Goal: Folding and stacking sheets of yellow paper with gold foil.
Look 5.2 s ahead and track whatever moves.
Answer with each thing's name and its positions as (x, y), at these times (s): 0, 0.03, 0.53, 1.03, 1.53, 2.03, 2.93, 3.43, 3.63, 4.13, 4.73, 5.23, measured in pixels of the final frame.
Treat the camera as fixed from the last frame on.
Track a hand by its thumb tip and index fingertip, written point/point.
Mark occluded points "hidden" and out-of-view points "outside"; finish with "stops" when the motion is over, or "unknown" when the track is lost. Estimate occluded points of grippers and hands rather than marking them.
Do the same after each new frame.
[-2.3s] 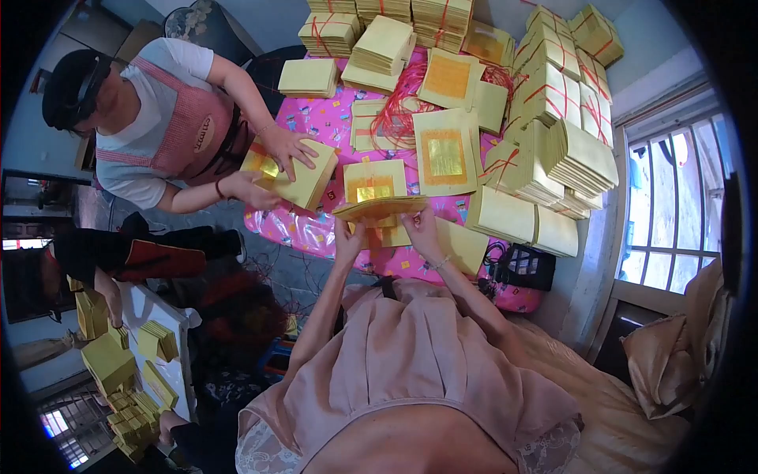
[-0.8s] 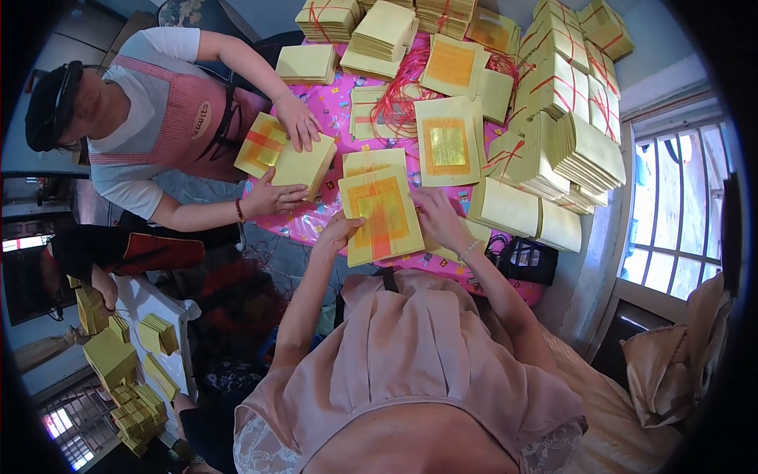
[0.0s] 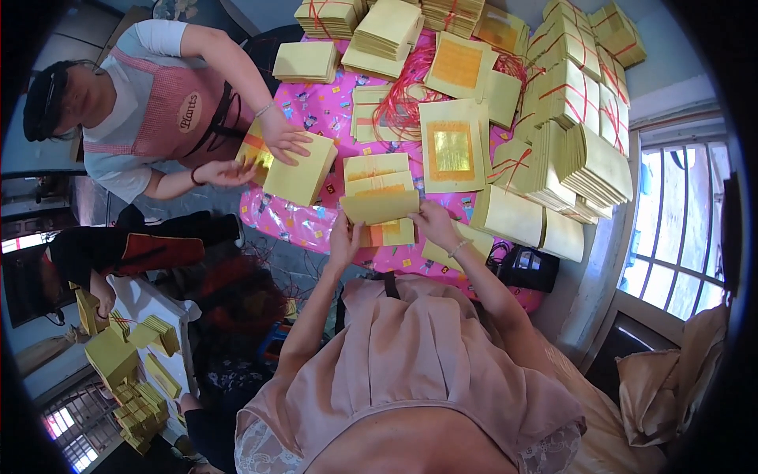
left hand: (361, 224)/(354, 211) (361, 222)/(354, 210) (362, 219)/(352, 210) (361, 220)/(349, 205) (361, 219)/(347, 204) (361, 218)/(346, 202) (361, 217)/(345, 201) (373, 219)/(373, 212) (377, 217)/(374, 211) (385, 219)/(376, 212) stops
right hand: (413, 219)/(413, 209) (412, 217)/(413, 208) (409, 209)/(419, 209) (408, 207)/(420, 207) (407, 207)/(420, 207) (406, 206)/(418, 205) (406, 206)/(418, 203) (407, 202)/(416, 197) (398, 214)/(403, 207) (396, 217)/(403, 211) (404, 218)/(421, 213) (406, 223)/(418, 209)

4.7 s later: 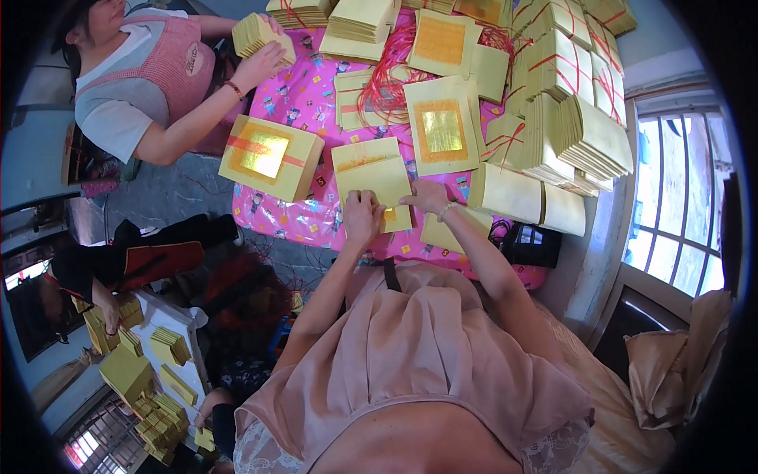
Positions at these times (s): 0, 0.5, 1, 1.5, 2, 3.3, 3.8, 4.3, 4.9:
yellow gold-foil paper sheets with red stripe (first set): (372, 181) (372, 181) (371, 181) (372, 182) (373, 180) (453, 222) (451, 222) (456, 227) (464, 228)
left hand: (381, 208)/(371, 200) (381, 208)/(371, 201) (381, 207)/(371, 201) (358, 213)/(355, 209) (354, 213)/(354, 209) (426, 231)/(419, 218) (426, 236)/(419, 218) (396, 242)/(391, 224) (373, 234)/(371, 216)
right hand: (400, 202)/(417, 196) (402, 208)/(414, 193) (394, 206)/(411, 180) (395, 206)/(412, 178) (400, 204)/(411, 190) (469, 243)/(476, 244) (470, 240)/(481, 235) (483, 235)/(493, 223) (405, 230)/(401, 210)

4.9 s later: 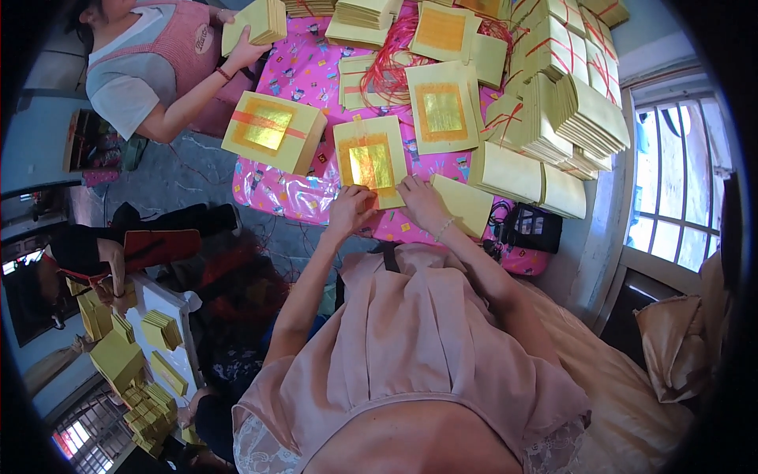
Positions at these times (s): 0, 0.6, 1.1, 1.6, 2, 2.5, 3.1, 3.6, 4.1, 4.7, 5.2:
single yellow sheet with gold foil square: hidden hidden hidden hidden hidden hidden hidden hidden hidden (394, 116) (441, 112)
left hand: (373, 213)/(371, 194) (370, 202)/(367, 197) (366, 196)/(364, 194) (364, 192)/(364, 192) (364, 192)/(362, 192) (363, 191)/(362, 192) (361, 188)/(361, 191) (351, 187)/(352, 191) (351, 192)/(344, 183) (339, 173)/(339, 170) (345, 182)/(346, 178)
right hand: (405, 209)/(401, 189) (399, 203)/(402, 189) (397, 192)/(401, 184) (401, 196)/(408, 182) (397, 212)/(398, 194) (396, 206)/(401, 199) (390, 191)/(400, 181) (395, 176)/(401, 172) (394, 168)/(395, 169) (413, 154)/(413, 151) (460, 128)/(459, 124)

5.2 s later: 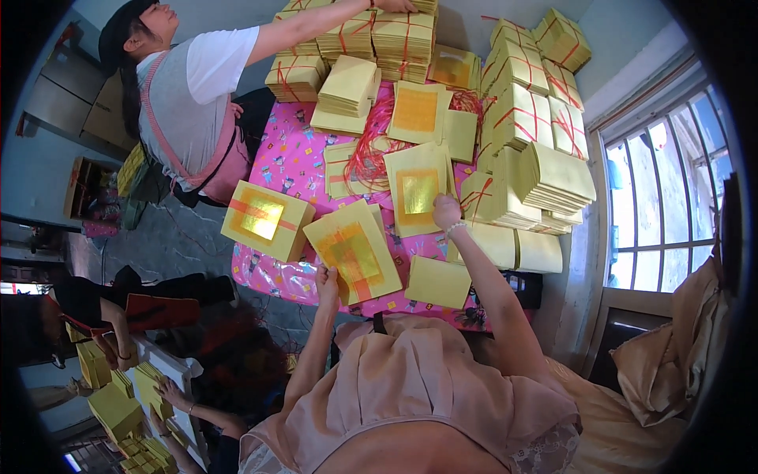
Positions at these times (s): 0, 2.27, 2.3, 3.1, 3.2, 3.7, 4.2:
yellow gold-foil paper sheets with red stripe (second set): (352, 251) (363, 266) stops
left hand: (334, 266)/(334, 262) (343, 274)/(344, 274) stops
right hand: (437, 206)/(436, 201) (407, 115)/(408, 110) (406, 119)/(407, 114) (434, 148)/(448, 140) (434, 148)/(447, 139) (435, 148)/(445, 137) (419, 147)/(426, 131)

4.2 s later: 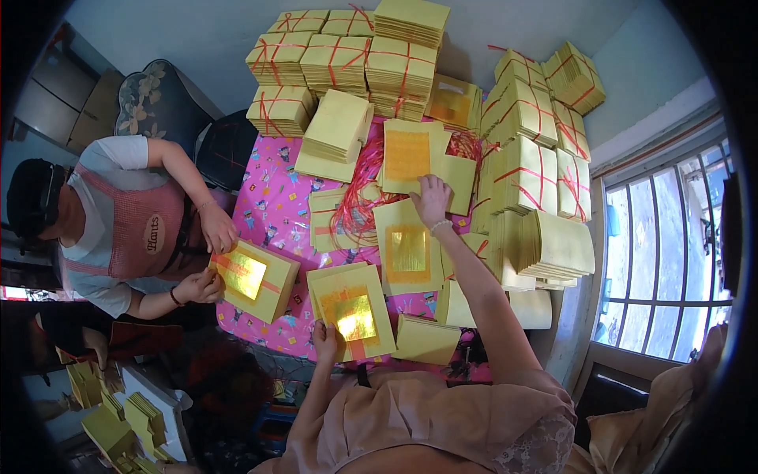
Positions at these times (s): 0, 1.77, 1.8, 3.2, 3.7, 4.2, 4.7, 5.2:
yellow gold-foil paper sheets with red stripe (second set): (352, 315) (354, 317) (355, 317) (336, 319) stops
yellow sheet with orange square: (407, 156) (402, 159) (403, 158) (359, 283) (364, 295) (368, 292) (364, 295) (370, 297)
left hand: (331, 324)/(331, 324) (333, 325)/(334, 324) (333, 324)/(334, 323) (318, 327)/(310, 320) (369, 360)/(360, 331) (365, 354)/(359, 335) (348, 339)/(346, 335) (343, 337)/(343, 341)
right hand: (414, 194)/(422, 177) (389, 188)/(394, 190) (390, 188)/(395, 191) (381, 304)/(382, 300) (385, 311)/(387, 304) (390, 308)/(391, 302) (390, 309)/(392, 303) (400, 303)/(402, 296)

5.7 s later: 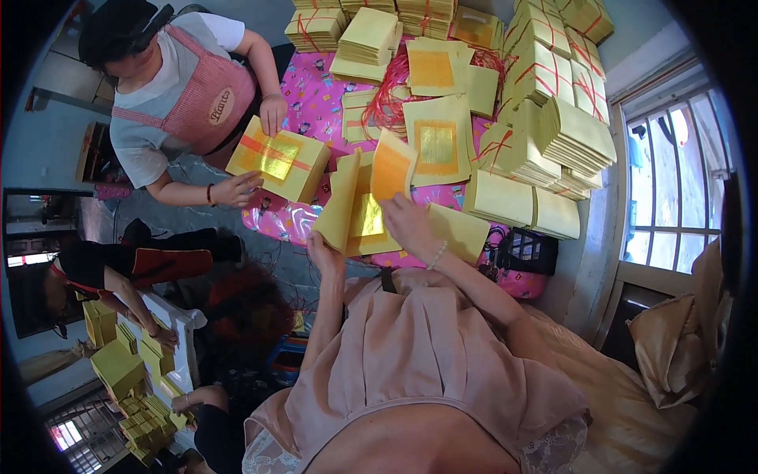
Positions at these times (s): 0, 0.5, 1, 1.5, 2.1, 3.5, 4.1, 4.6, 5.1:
yellow gold-foil paper sheets with red stripe (second set): (340, 207) (330, 215) (357, 209) (359, 212) (369, 192) (370, 190) (369, 191) (374, 208) (364, 188)
yellow sheet with orange square: (392, 169) (369, 203) (386, 188) (384, 182) hidden hidden hidden hidden hidden
left hand: (316, 228)/(322, 224) (312, 228)/(315, 227) (367, 232)/(366, 229) (341, 219)/(332, 211) (348, 205)/(341, 195) (358, 199)/(343, 186) (351, 191)/(338, 180) (350, 196)/(345, 188) (338, 182)/(325, 167)
right hand: (388, 212)/(386, 205) (361, 244)/(362, 238) (396, 198)/(398, 194) (386, 208)/(395, 197) (396, 193)/(398, 178) (396, 196)/(397, 183) (391, 188)/(396, 178) (395, 199)/(400, 181) (396, 194)/(400, 174)

